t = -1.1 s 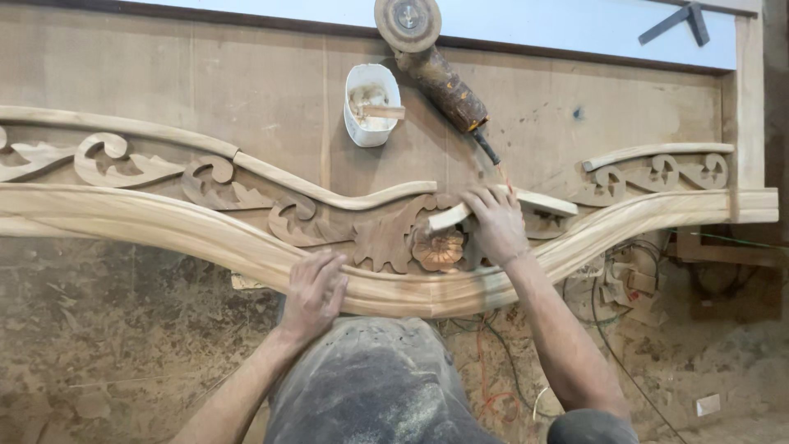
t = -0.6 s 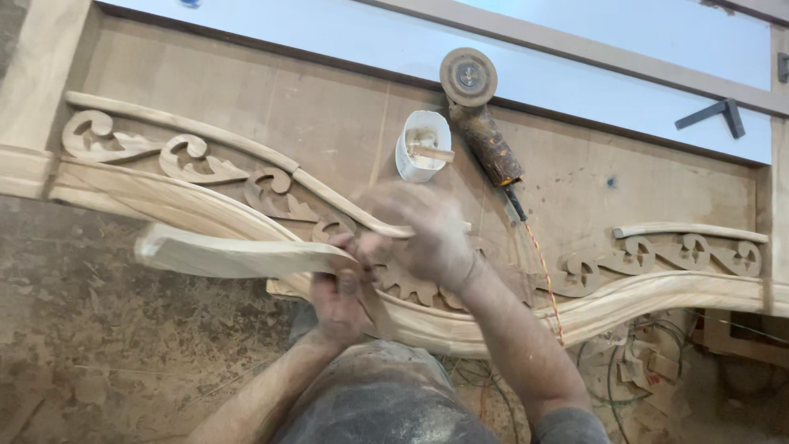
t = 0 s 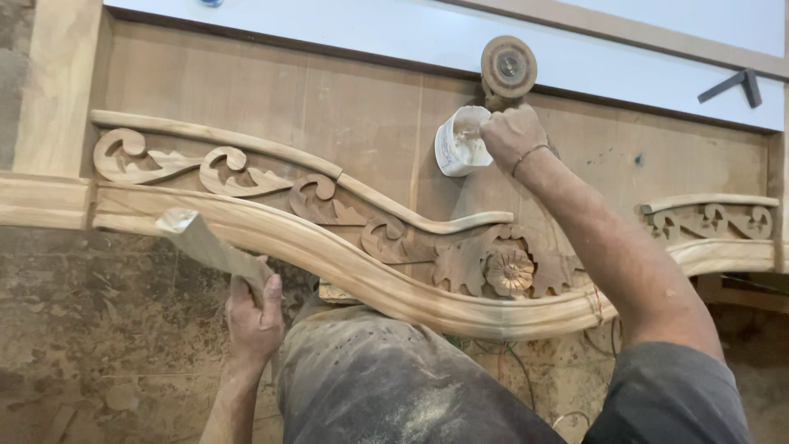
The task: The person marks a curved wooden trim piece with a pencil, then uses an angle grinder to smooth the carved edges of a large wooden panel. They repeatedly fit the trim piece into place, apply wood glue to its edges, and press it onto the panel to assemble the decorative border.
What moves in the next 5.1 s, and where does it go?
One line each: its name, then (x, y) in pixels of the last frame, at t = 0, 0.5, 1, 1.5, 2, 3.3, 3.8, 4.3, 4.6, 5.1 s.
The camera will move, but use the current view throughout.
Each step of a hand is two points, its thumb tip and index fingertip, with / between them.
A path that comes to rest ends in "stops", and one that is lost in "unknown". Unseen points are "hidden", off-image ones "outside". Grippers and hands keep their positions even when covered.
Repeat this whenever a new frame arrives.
curved wooden trim piece: (240, 263) (240, 235) (284, 233) (380, 251) (393, 265) (364, 188) (351, 173) (351, 168) (334, 163) (316, 191)
wooden glue stick: (476, 147) (480, 149) (529, 167) (514, 199) (473, 149) (400, 271) (389, 324) (388, 284) (362, 313) (337, 229)
white plastic glue tub: (464, 142) (461, 158) (453, 182) stops
left hand: (274, 279)/(259, 262) (261, 259)/(269, 234) (282, 240)/(307, 235) (374, 229)/(401, 224) (386, 242)/(412, 226) (345, 160)/(373, 163) (324, 125)/(351, 129) (326, 132)/(353, 139) (311, 124)/(339, 138) (300, 149)/(324, 164)
right hand: (491, 132)/(492, 136) (488, 145)/(489, 142) (549, 178)/(544, 185) (508, 239)/(500, 226) (493, 172)/(492, 159) (434, 281)/(424, 270) (419, 323)/(410, 315) (419, 292)/(403, 283) (397, 311)/(383, 305) (380, 240)/(366, 223)

